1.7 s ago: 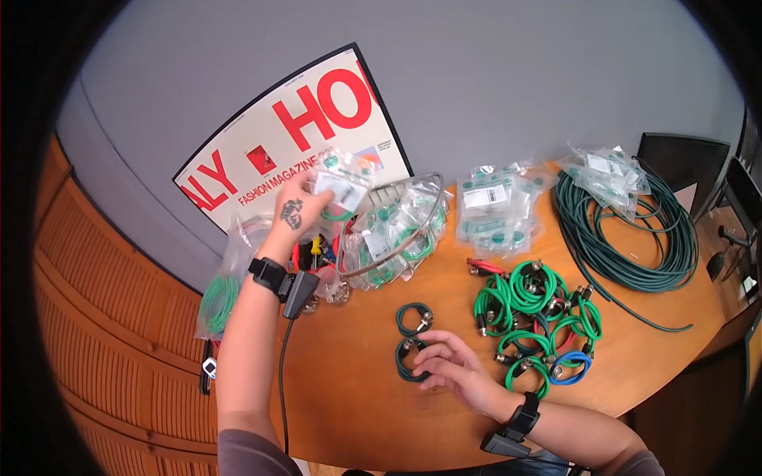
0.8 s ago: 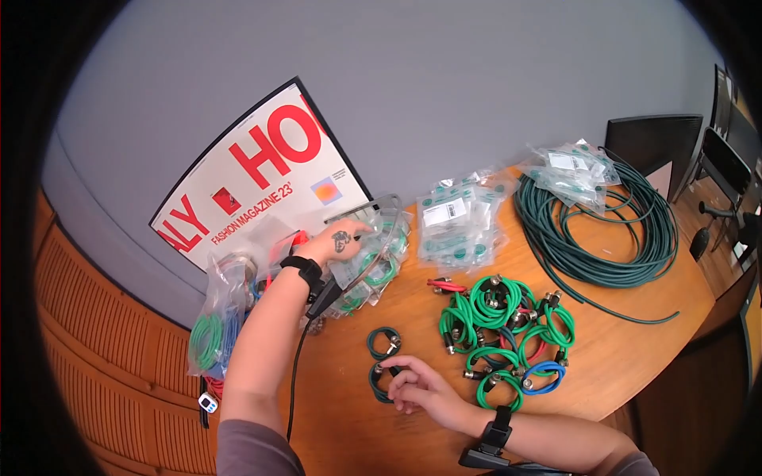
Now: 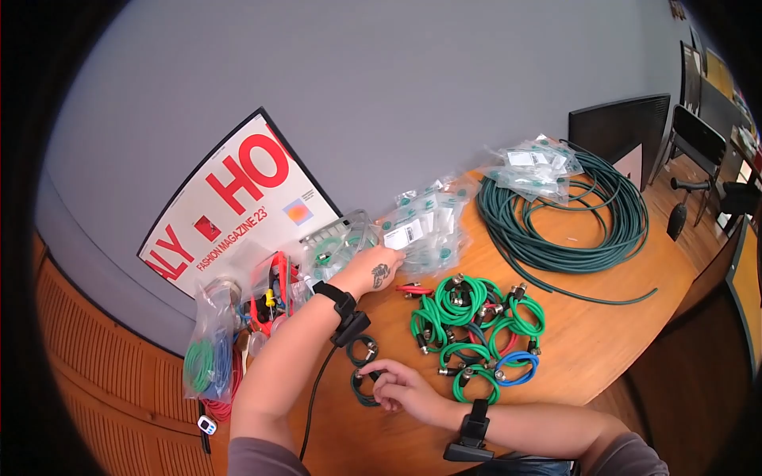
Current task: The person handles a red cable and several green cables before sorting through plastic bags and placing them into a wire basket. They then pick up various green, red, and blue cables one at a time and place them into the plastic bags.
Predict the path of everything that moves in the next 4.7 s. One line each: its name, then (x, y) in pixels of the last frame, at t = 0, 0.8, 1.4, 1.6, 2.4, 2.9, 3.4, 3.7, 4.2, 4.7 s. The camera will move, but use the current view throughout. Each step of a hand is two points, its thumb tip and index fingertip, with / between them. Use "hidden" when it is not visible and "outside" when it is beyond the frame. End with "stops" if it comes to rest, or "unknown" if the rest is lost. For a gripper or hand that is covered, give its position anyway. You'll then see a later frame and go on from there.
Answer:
clear labeled plastic bag: (412, 233) (366, 388) (375, 402) (369, 392) (381, 390) (369, 393) (363, 375) (373, 365) (380, 369) (382, 374)
coiled green cable: (429, 326) (429, 326) (414, 318) (317, 316) (326, 422) (320, 412) (343, 400) (342, 387) (340, 399) (338, 394)
left hand: (398, 263)/(401, 256) (329, 381)/(343, 363) (386, 331)/(392, 319) (301, 334)/(297, 321) (304, 415)/(305, 405) (299, 399)/(304, 396) (322, 388)/(328, 384) (316, 371)/(327, 369) (315, 386)/(319, 380) (314, 385)/(315, 381)
right hand: (380, 389)/(363, 373) (373, 377)/(366, 367) (372, 382)/(370, 359) (374, 378)/(370, 357) (369, 379)/(367, 358) (366, 389)/(373, 342) (370, 381)/(367, 361) (376, 374)/(374, 356) (375, 373)/(373, 357) (372, 380)/(369, 361)

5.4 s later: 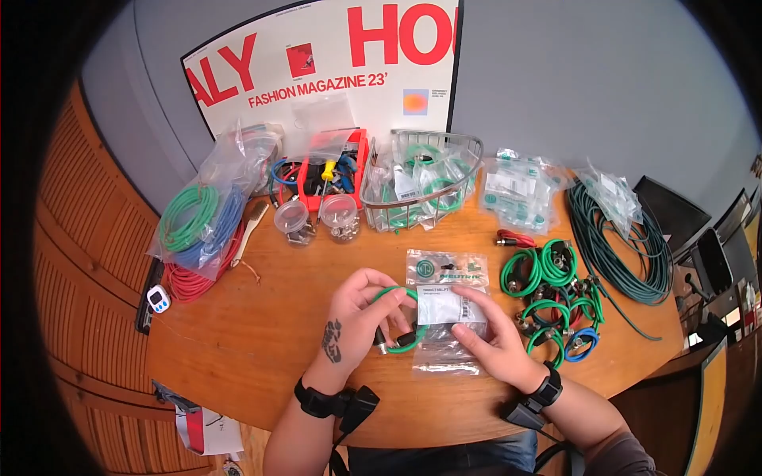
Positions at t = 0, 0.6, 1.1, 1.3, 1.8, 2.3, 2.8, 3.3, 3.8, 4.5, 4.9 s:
clear labeled plastic bag: (448, 312) (448, 317) (457, 304) (449, 317) (452, 310) (457, 306) (458, 304) (450, 307) (401, 171) (418, 178) (419, 180)
coiled green cable: (400, 319) (426, 332) (436, 318) (444, 332) (452, 329) (460, 321) (462, 321) (458, 329) (397, 197) (413, 197) hidden
left hand: (399, 292)/(395, 286) (417, 308)/(422, 298) (422, 313)/(418, 297) (431, 317)/(428, 300) (430, 318)/(428, 290) (432, 320)/(436, 289) (406, 301)/(410, 283) (440, 325)/(434, 303) (393, 192)/(392, 169) (408, 172)/(412, 173) (408, 171)/(422, 166)
right hand: (454, 332)/(455, 291) (456, 335)/(452, 292) (459, 329)/(470, 277) (450, 343)/(455, 288) (451, 348)/(458, 285) (454, 352)/(462, 278) (453, 359)/(458, 282) (449, 365)/(455, 295) (461, 345)/(474, 279) (461, 348)/(462, 285) (463, 345)/(463, 284)

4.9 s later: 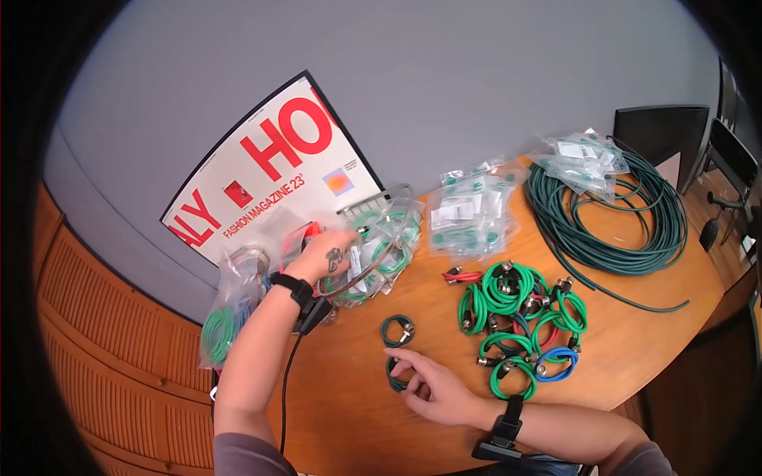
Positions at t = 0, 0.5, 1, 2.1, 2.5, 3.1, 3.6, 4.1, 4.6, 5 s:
clear labeled plastic bag: (464, 214) (464, 211) (464, 216) (382, 428) (402, 442) (389, 389) (388, 379) (391, 371) (398, 372) (397, 366)
coiled green cable: (473, 309) (473, 309) (473, 309) (473, 309) (474, 306) (360, 290) (339, 358) (372, 364) (386, 362) (385, 368)
left hand: (345, 254)/(356, 243) (454, 244)/(459, 212) (427, 250)/(433, 241) (357, 343)/(372, 333) (463, 341)/(489, 312) (343, 306)/(334, 288) (312, 366)/(311, 353) (347, 367)/(343, 364) (363, 359)/(365, 352) (358, 364)/(360, 355)
right hand: (409, 396)/(392, 349) (418, 384)/(404, 351) (418, 379)/(404, 351) (398, 428)/(387, 418) (407, 422)/(384, 421) (409, 380)/(393, 361) (408, 372)/(397, 348) (407, 367)/(402, 342) (408, 365)/(406, 338) (413, 358)/(425, 319)

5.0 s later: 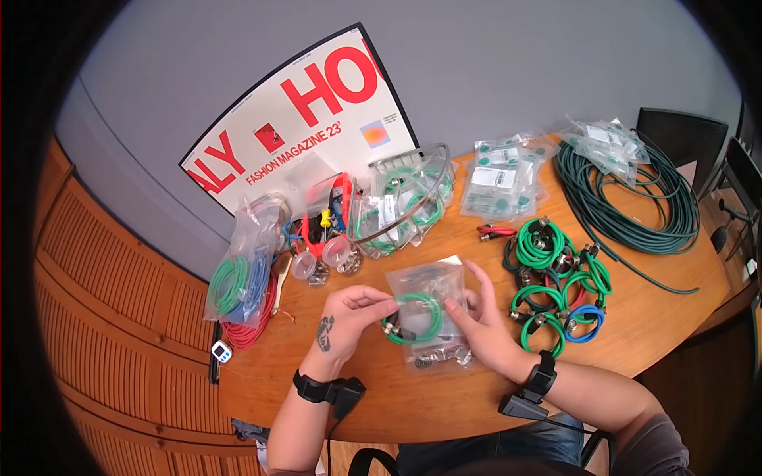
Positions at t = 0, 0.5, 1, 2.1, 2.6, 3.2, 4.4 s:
clear labeled plastic bag: (430, 314) (430, 321) (425, 321) (429, 167) (421, 172) stops
coiled green cable: (413, 319) (438, 304) (433, 305) (427, 172) hidden hidden hidden
clear labeled plastic bag: (498, 180) (498, 180) (498, 180) (498, 180) (499, 181) (486, 175) (428, 325)
left hand: (392, 307)/(394, 298) (404, 294)/(408, 288) (410, 317)/(409, 298) (423, 163)/(411, 165) (490, 198)/(476, 176) (471, 198)/(467, 192) (529, 238)/(515, 231)
right hand: (450, 304)/(462, 267) (444, 312)/(446, 274) (442, 319)/(445, 273) (447, 332)/(445, 279) (453, 326)/(450, 278) (455, 319)/(453, 279) (451, 315)/(449, 289)

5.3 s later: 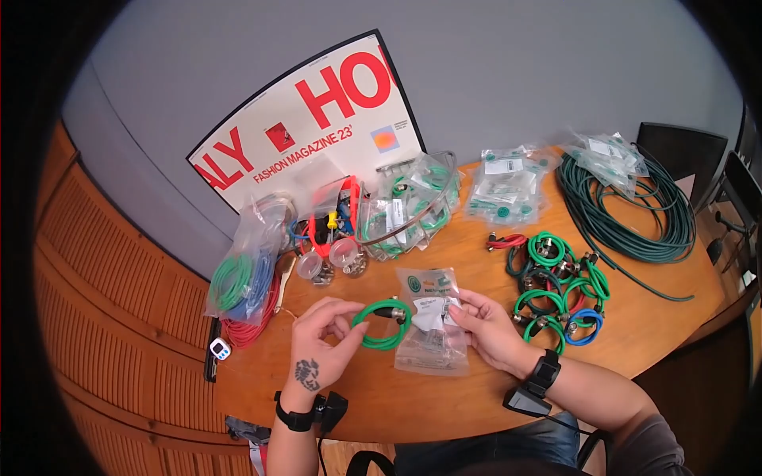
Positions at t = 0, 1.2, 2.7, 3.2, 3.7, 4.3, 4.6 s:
clear labeled plastic bag: (432, 321) (438, 313) (430, 320) (440, 303) (454, 282) (370, 170) (384, 184)
coiled green cable: (382, 325) (398, 323) (434, 333) (440, 316) (436, 294) (366, 175) (382, 184)
left hand: (360, 326)/(360, 307) (379, 325)/(376, 311) (411, 326)/(411, 322) (389, 302)/(386, 289) (429, 298)/(429, 282) (362, 171)/(357, 180) (368, 185)/(373, 181)
right hand: (455, 307)/(446, 291) (460, 302)/(457, 289) (456, 305)/(434, 297) (464, 295)/(436, 289) (472, 299)/(447, 281) (455, 323)/(443, 285) (453, 326)/(442, 286)

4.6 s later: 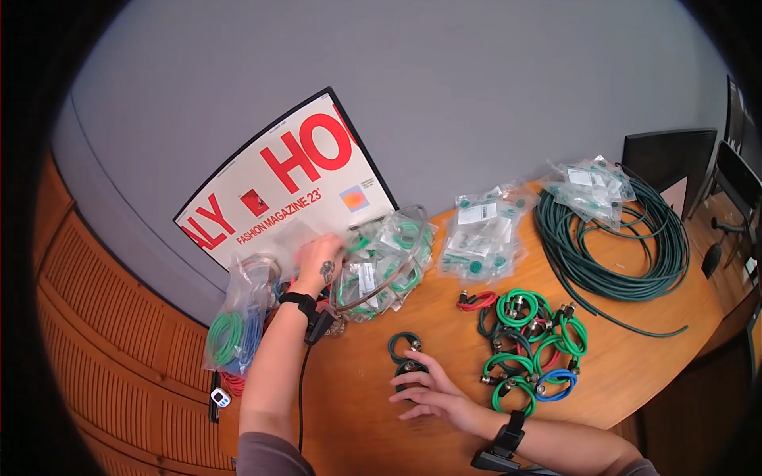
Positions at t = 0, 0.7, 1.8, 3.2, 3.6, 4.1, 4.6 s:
clear labeled plastic bag: (480, 214) (481, 215) (407, 354) (547, 373) (540, 368) (538, 350) (503, 354)
coiled green cable: (513, 397) (513, 397) (513, 397) (494, 407) (446, 373) stops
left hand: (339, 250)/(343, 245) (468, 253)/(473, 232) (378, 383)/(384, 378) (491, 399)/(478, 382) (437, 383)/(439, 354) stops
right hand: (415, 395)/(408, 354) (419, 393)/(404, 381) (437, 363)/(413, 355) (542, 389)/(574, 328) (524, 364)/(546, 315) (523, 345)/(548, 304) (497, 366)/(518, 314)

